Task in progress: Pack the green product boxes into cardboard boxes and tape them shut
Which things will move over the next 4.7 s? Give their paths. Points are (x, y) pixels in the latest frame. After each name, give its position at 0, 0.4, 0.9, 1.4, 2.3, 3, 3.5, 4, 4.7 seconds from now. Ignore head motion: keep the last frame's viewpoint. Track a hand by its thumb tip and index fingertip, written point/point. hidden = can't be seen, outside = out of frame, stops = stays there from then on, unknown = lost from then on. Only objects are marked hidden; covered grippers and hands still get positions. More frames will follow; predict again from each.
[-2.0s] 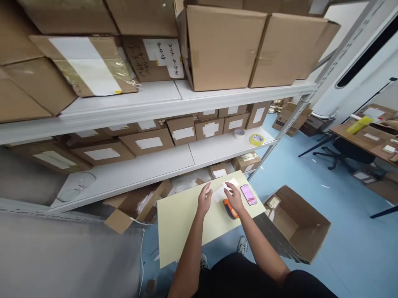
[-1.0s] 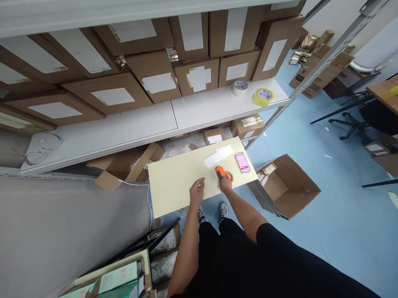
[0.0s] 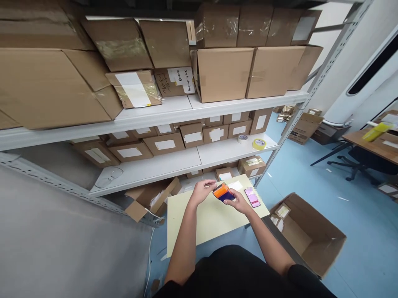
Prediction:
orange and blue tape dispenser: (223, 194) (213, 193) (217, 179) (220, 155) (225, 151) stops
left hand: (217, 184)/(217, 183) (203, 180)/(207, 183) (205, 167)/(209, 168) (204, 166)/(194, 158) (185, 211)/(179, 205) outside outside unknown
right hand: (224, 201)/(223, 194) (213, 198)/(212, 194) (218, 185)/(217, 180) (225, 159)/(224, 155) (195, 188)/(191, 185) outside outside outside outside

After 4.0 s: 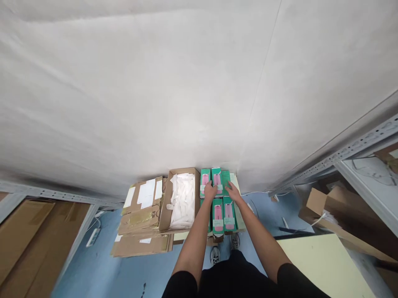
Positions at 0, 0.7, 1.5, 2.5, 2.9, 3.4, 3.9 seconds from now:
green product box: (216, 180) (219, 181) (319, 262) outside outside outside outside
right hand: (224, 186)/(225, 181) (223, 192)/(226, 177) (327, 284)/(331, 267) outside outside outside outside

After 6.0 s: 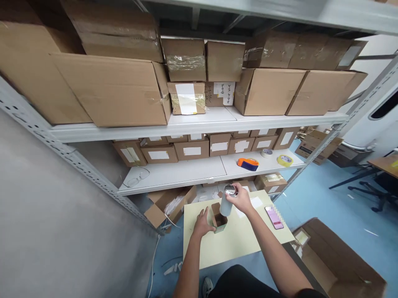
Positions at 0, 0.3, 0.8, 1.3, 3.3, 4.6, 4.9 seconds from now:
pale blue tumbler: (227, 201) (225, 202) (236, 194) (242, 198) (220, 210) hidden hidden
left hand: (214, 231)/(208, 207) (231, 205)/(221, 190) (240, 190)/(230, 180) (249, 190)/(225, 176) (218, 204)/(213, 198) (217, 218)/(215, 210) (218, 226)/(219, 216)
right hand: (227, 194)/(231, 188) (223, 192)/(227, 188) (240, 210)/(238, 185) (245, 211)/(248, 184) (226, 217)/(226, 214) (224, 227)/(221, 218) (227, 224)/(227, 217)

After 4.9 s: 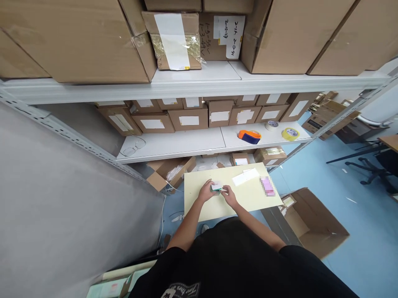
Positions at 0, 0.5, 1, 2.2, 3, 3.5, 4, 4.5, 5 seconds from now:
orange and blue tape dispenser: (249, 137) (249, 137) (249, 137) (245, 134) (230, 156) (241, 189) (251, 195) (257, 195) (257, 195)
green product box: (217, 189) (216, 187) (191, 178) stops
left hand: (213, 193)/(215, 185) (213, 190)/(215, 185) (190, 178)/(187, 174) (230, 165)/(227, 159) (214, 174)/(212, 167) (204, 187)/(201, 180) (226, 192)/(223, 185) (228, 210)/(224, 201) outside
right hand: (221, 191)/(222, 186) (220, 188)/(219, 188) (193, 179)/(193, 180) (248, 140)/(247, 134) (233, 161)/(233, 154) (246, 193)/(245, 190) (255, 194)/(255, 193) (238, 194)/(232, 183) outside

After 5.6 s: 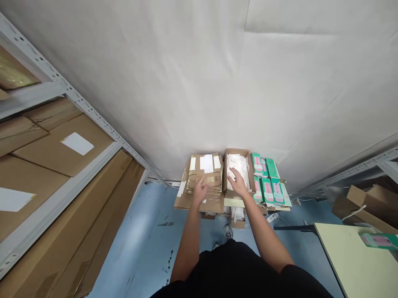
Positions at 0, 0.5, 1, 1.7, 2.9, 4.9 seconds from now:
small cardboard box with white labels: (205, 170) (205, 167) (203, 169) (190, 164) (353, 242) outside
left hand: (208, 183)/(206, 175) (196, 172)/(193, 168) unknown
right hand: (228, 176)/(229, 168) (214, 173)/(212, 168) (209, 180)/(208, 176) (208, 169)/(216, 163) outside outside

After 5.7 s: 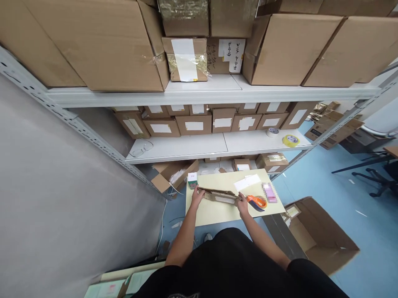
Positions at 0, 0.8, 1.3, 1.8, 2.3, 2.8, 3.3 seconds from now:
left hand: (206, 188)/(199, 183) (212, 191)/(211, 187) (208, 192)/(209, 187) (210, 198)/(210, 195) (209, 196)/(207, 194) (213, 193)/(211, 191) (215, 196)/(213, 196)
right hand: (237, 200)/(238, 192) (230, 203)/(236, 191) (230, 201)/(232, 194) (232, 198)/(237, 194) (228, 200)/(229, 193) (246, 193)/(246, 185) unknown

